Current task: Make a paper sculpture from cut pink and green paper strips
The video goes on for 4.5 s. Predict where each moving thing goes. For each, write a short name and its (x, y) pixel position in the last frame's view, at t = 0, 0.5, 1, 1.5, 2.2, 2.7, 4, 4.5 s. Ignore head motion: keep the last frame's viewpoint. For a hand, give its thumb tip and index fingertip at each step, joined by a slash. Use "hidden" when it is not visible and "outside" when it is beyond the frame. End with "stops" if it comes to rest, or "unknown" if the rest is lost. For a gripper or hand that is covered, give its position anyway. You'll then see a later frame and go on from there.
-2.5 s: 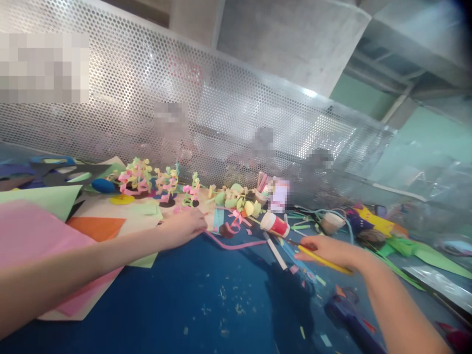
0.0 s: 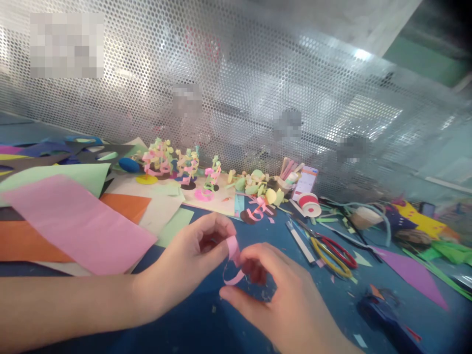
pink paper strip: (233, 258) (238, 257) (240, 255) (233, 246) (239, 254) (238, 243) (241, 251) (238, 257)
left hand: (235, 243)/(232, 243) (238, 247)/(238, 246) (245, 260)/(242, 253) (241, 236)/(239, 238) (246, 257)/(249, 269) (243, 250)/(248, 251) (242, 248)/(238, 249) (244, 254)/(240, 258)
right hand: (226, 288)/(241, 271) (243, 265)/(243, 274) (243, 247)/(250, 271) (248, 251)/(242, 250) (249, 246)/(252, 246) (246, 250)/(243, 245) (250, 242)/(247, 250) (248, 246)/(246, 255)

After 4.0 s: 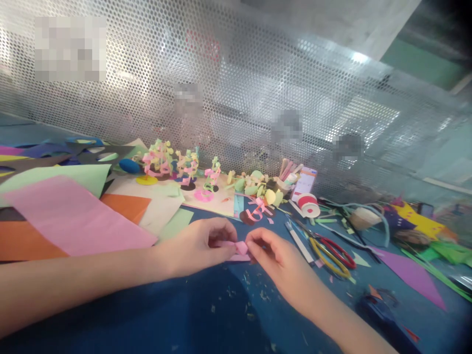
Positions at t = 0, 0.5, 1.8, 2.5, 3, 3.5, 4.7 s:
pink paper strip: (240, 251) (238, 257) (238, 255) (239, 253) (234, 268) (233, 266) (239, 249)
left hand: (241, 248)/(237, 249) (243, 254)/(239, 257) (243, 250)/(237, 255) (245, 247)/(241, 261) (244, 253)/(239, 257) (240, 256)/(238, 260) (242, 246)/(238, 250)

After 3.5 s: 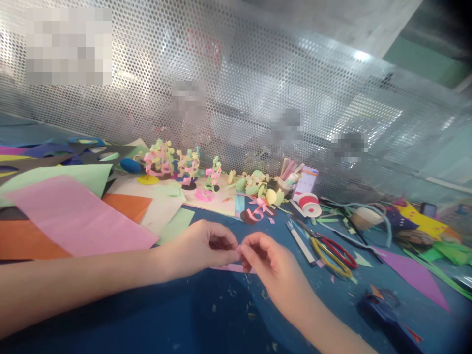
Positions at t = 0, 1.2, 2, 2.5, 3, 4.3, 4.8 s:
pink paper strip: (235, 265) (240, 248) (241, 245) (237, 255) (225, 263) (219, 271) (221, 269)
left hand: (241, 255)/(239, 260) (243, 246)/(239, 250) (242, 239)/(239, 250) (242, 248)/(238, 257) (237, 250)/(236, 253) (235, 254)/(234, 263) (236, 253)/(235, 262)
right hand: (242, 246)/(242, 254) (244, 241)/(243, 247) (249, 236)/(249, 246) (243, 243)/(242, 253) (239, 248)/(237, 248) (242, 253)/(237, 255) (238, 253)/(236, 261)

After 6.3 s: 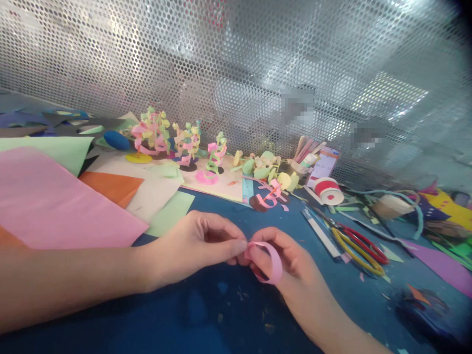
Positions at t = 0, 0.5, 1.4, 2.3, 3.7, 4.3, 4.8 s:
pink paper strip: (267, 256) (265, 253) (265, 255) (253, 244) (255, 251) (255, 257) (254, 259)
left hand: (247, 246)/(251, 256) (250, 255)/(250, 263) (249, 257)/(255, 262) (247, 250)/(248, 251) (247, 255)/(251, 259) (250, 249)/(248, 251) (249, 248)/(252, 245)
right hand: (251, 247)/(252, 251) (251, 249)/(249, 248) (251, 247)/(255, 258) (255, 256)/(260, 241) (254, 250)/(254, 248) (257, 242)/(255, 250) (258, 243)/(258, 241)

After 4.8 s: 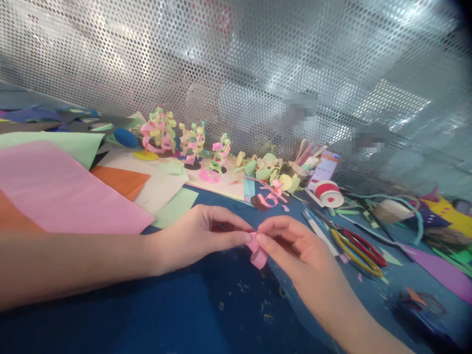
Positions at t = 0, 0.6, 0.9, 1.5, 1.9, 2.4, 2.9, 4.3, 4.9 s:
pink paper strip: (256, 250) (251, 236) (252, 236) (264, 232) (264, 237) (264, 239) (264, 227) (254, 228) (253, 238)
left hand: (251, 239)/(254, 237) (251, 229)/(256, 230) (254, 234)/(253, 237) (250, 238)/(249, 240) (252, 241)/(249, 243) (253, 247)/(250, 250) (250, 232)/(244, 236) (253, 234)/(249, 236) (253, 245)/(252, 245)
right hand: (259, 235)/(259, 233) (260, 239)/(256, 238) (263, 238)/(257, 236) (261, 240)/(259, 215) (260, 237)/(257, 239) (256, 238)/(261, 242) (285, 226)/(301, 227) (264, 240)/(256, 234) (261, 239)/(260, 240)

